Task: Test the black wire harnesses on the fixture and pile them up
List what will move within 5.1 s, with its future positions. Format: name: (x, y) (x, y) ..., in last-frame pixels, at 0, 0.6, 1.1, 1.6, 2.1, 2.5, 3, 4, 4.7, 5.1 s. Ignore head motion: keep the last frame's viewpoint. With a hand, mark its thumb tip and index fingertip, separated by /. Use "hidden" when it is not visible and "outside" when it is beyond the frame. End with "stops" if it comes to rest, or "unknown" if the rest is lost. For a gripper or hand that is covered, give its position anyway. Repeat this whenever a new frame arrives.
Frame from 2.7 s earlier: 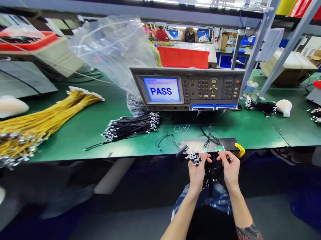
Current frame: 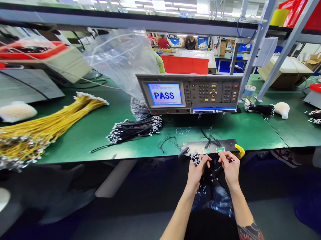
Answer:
bundle of black wire harnesses with white connectors: (198, 167) (199, 165) (198, 175) (204, 179) (193, 172) (195, 172) (199, 171) (199, 166) (205, 186) (202, 178)
small bunch of black wire harnesses: (225, 165) (226, 165) (226, 167) (224, 168) (233, 169) (227, 166) (227, 166) (227, 166) (225, 168) (231, 167)
left hand: (210, 154)/(210, 161) (208, 153)/(210, 158) (212, 163)/(212, 162) (221, 173)/(218, 177) (206, 161)/(207, 163) (205, 161)/(209, 163) (212, 157)/(214, 161) (209, 151)/(210, 157) (222, 182)/(225, 191) (215, 165)/(220, 169)
right hand: (220, 151)/(219, 156) (220, 152)/(218, 156) (225, 154)/(224, 165) (210, 164)/(211, 167) (232, 151)/(231, 154) (220, 152)/(220, 156) (221, 151)/(221, 156) (220, 151)/(220, 155) (213, 165)/(210, 160) (221, 156)/(222, 157)

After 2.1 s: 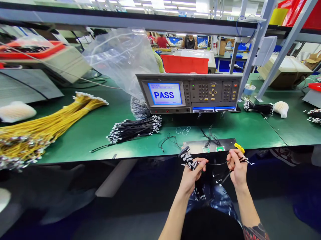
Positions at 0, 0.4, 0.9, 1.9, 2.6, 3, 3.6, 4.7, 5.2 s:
bundle of black wire harnesses with white connectors: (193, 171) (196, 171) (199, 170) (199, 164) (205, 184) (203, 176) (193, 171) hidden (199, 163)
small bunch of black wire harnesses: (233, 168) (227, 165) (227, 165) (227, 164) (225, 167) (231, 166) (231, 165) (228, 163) (228, 163)
left hand: (206, 160)/(208, 161) (205, 160)/(209, 162) (212, 156)/(214, 160) (209, 150)/(210, 156) (222, 180)/(225, 189) (215, 164)/(220, 168) (201, 160)/(203, 158) unknown
right hand: (232, 150)/(231, 153) (220, 151)/(220, 155) (221, 150)/(221, 155) (220, 150)/(220, 154) (213, 163)/(210, 158) (221, 155)/(222, 156) (225, 151)/(224, 154) (220, 150)/(221, 154) (220, 150)/(220, 153)

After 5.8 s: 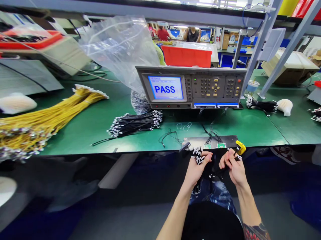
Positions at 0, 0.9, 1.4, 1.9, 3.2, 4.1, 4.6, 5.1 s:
left hand: (212, 154)/(212, 157) (210, 155)/(210, 159) (202, 154)/(204, 154) unknown
right hand: (229, 150)/(227, 160) (234, 148)/(235, 151) (226, 148)/(223, 151) (222, 147)/(220, 151) (222, 146)/(220, 152) (221, 155)/(222, 157) (234, 147)/(229, 148) (220, 149)/(217, 151)

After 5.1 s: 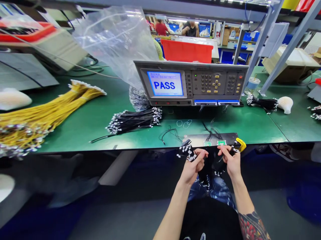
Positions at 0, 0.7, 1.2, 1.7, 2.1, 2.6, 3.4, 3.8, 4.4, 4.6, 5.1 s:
bundle of black wire harnesses with white connectors: (196, 161) (196, 159) (197, 156) (196, 156) (196, 156) (205, 176) (194, 166) (196, 163) (197, 156) stops
small bunch of black wire harnesses: (228, 157) (229, 155) (229, 154) (229, 154) (229, 156) (225, 163) (231, 159) (229, 158) (230, 154) stops
left hand: (206, 152)/(206, 155) (211, 148)/(211, 154) (209, 147)/(209, 151) unknown
right hand: (221, 146)/(218, 148) (221, 144)/(219, 149) (221, 144)/(218, 149) (221, 144)/(218, 148) (222, 146)/(220, 154) (212, 158)/(211, 155) (223, 147)/(223, 150) (221, 145)/(222, 150) (221, 144)/(221, 148) stops

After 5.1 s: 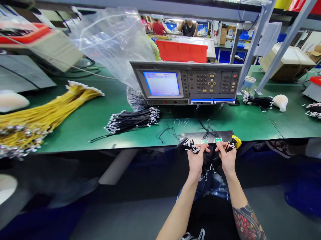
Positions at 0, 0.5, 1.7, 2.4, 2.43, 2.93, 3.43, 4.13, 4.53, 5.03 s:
bundle of black wire harnesses with white connectors: (195, 152) (199, 169) (202, 182) (189, 164) (190, 164) (192, 158) (192, 154) (194, 154) (195, 158) (203, 200)
small bunch of black wire harnesses: (227, 150) (238, 162) (233, 165) (225, 154) (225, 154) (225, 153) (225, 152) (225, 151) (223, 158) (233, 166)
left hand: (206, 142)/(206, 147) (218, 158)/(217, 158) (215, 171)/(219, 177) (198, 154)/(200, 157) (198, 153)/(201, 157) (205, 149)/(207, 153) (204, 145)/(206, 150) (204, 143)/(206, 149) (208, 148)/(207, 155) (217, 192)/(217, 202)
right hand: (218, 142)/(217, 145) (233, 153)/(231, 157) (226, 158)/(221, 160) (217, 143)/(215, 147) (217, 143)/(215, 147) (216, 143)/(216, 148) (217, 143)/(215, 147) (217, 143)/(215, 147) (217, 146)/(218, 155) (227, 158)/(231, 163)

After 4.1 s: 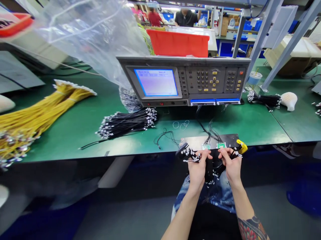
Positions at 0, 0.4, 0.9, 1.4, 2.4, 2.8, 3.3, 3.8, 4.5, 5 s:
bundle of black wire harnesses with white connectors: (196, 161) (197, 167) (207, 213) (209, 197) (191, 174) (200, 171) (207, 170) (182, 165) (196, 161) (198, 162)
small bunch of black wire harnesses: (230, 157) (228, 167) (239, 176) (233, 181) (237, 160) (230, 160) (230, 156) stops
left hand: (207, 148)/(209, 154) (212, 156)/(210, 163) (222, 206)/(222, 215) (223, 190)/(219, 206) (202, 161)/(204, 166) (219, 167)/(217, 166) (218, 168)/(216, 171) (197, 157)/(195, 157) (207, 152)/(209, 160) (208, 149)/(210, 159)
right hand: (221, 148)/(219, 152) (222, 153)/(222, 162) (233, 168)/(237, 171) (219, 178)/(219, 181) (232, 148)/(228, 152) (222, 149)/(218, 153) stops

